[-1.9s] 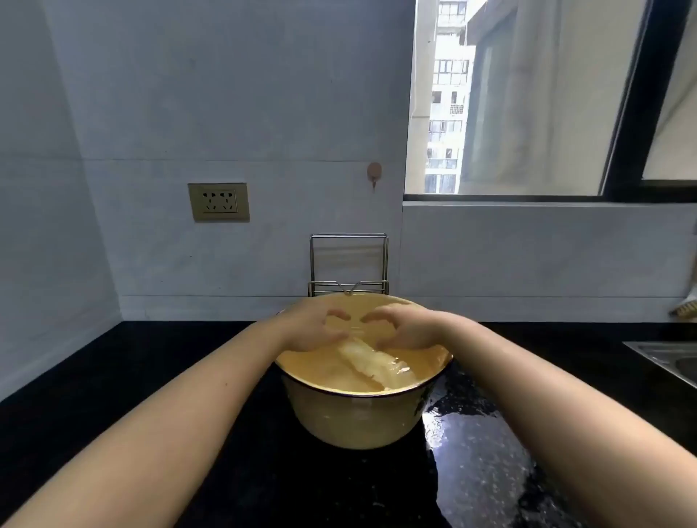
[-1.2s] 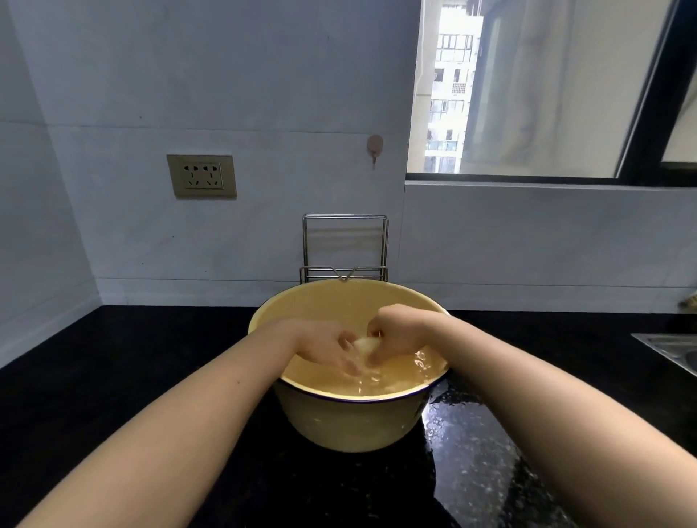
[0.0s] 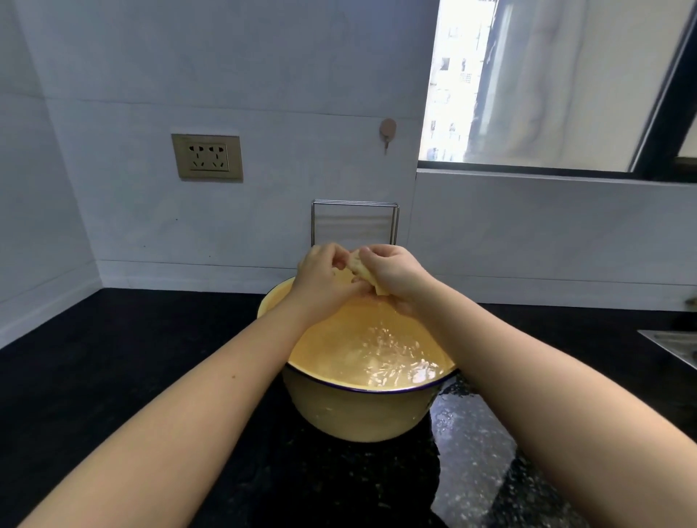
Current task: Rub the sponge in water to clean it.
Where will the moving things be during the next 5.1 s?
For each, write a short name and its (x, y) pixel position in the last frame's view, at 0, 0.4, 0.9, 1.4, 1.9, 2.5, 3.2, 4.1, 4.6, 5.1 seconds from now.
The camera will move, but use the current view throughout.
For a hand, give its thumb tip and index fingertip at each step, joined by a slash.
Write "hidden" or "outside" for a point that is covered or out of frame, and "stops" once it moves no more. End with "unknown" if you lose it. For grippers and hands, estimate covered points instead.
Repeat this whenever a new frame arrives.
pale yellow sponge: (365, 272) (362, 274) (379, 301) (351, 264) (360, 262) (371, 259) (396, 276) hidden hidden hidden
left hand: (370, 284)/(351, 265) (377, 279)/(358, 284) (388, 271)/(396, 263) (350, 270)/(370, 262) (371, 241)/(361, 277) (374, 235)/(371, 266) (403, 281)/(387, 275) (393, 282)/(365, 231) (356, 233)/(356, 232) (350, 220)/(362, 238)
right hand: (360, 247)/(347, 258) (370, 242)/(372, 277) (381, 239)/(355, 275) (401, 228)/(367, 259) (389, 234)/(361, 266) (386, 237)/(352, 278) (397, 223)/(359, 260) (363, 249)/(379, 268) (372, 202)/(386, 254) (336, 238)/(366, 262)

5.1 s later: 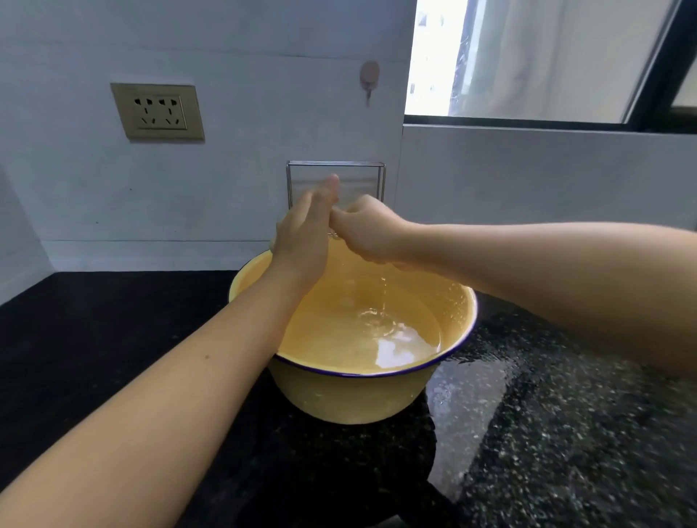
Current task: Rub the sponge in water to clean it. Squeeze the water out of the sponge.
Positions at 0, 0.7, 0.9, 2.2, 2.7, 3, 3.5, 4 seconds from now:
pale yellow sponge: hidden hidden hidden hidden (362, 231) (364, 225) (336, 219) (337, 215)
left hand: (331, 175)/(347, 199) (300, 175)/(326, 197) (300, 175)/(331, 200) (396, 228)/(388, 238) (369, 203)/(365, 216) (369, 218)/(361, 216) (340, 206)/(333, 211) (330, 192)/(329, 199)
right hand: (317, 200)/(352, 227) (320, 233)/(315, 248) (323, 197)/(335, 234) (327, 213)/(324, 237) (344, 224)/(341, 217) (372, 181)/(343, 222) (346, 209)/(340, 216) (348, 197)/(344, 197)

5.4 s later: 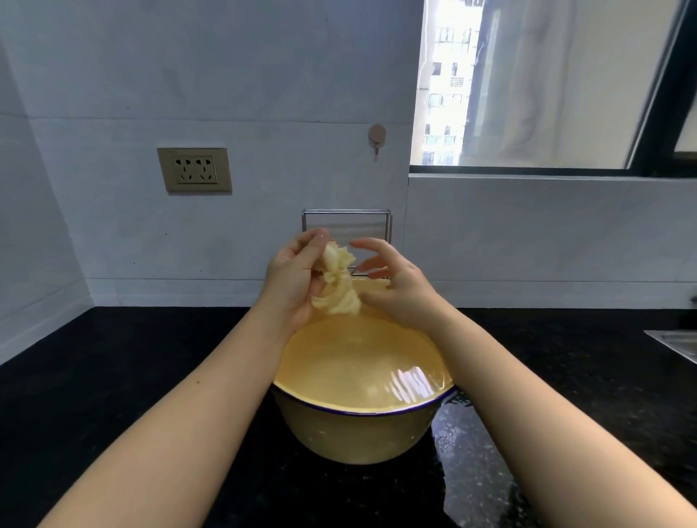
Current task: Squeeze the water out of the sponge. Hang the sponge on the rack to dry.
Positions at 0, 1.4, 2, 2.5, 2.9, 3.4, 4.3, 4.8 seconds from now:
pale yellow sponge: (337, 280) (375, 276) (342, 264) (375, 259) (386, 268) (378, 269) (348, 195) (345, 207)
left hand: (325, 234)/(327, 233) (361, 238)/(359, 243) (296, 225)/(298, 238) (346, 283)/(346, 267) (395, 284)/(391, 264) (387, 280)/(377, 266) (309, 190)/(299, 177) (312, 191)/(306, 190)
right hand: (356, 290)/(349, 243) (366, 224)/(356, 245) (362, 288)/(356, 290) (404, 228)/(401, 207) (381, 202)/(360, 203) (406, 214)/(391, 179) (382, 191)/(397, 180) (377, 197)/(382, 194)

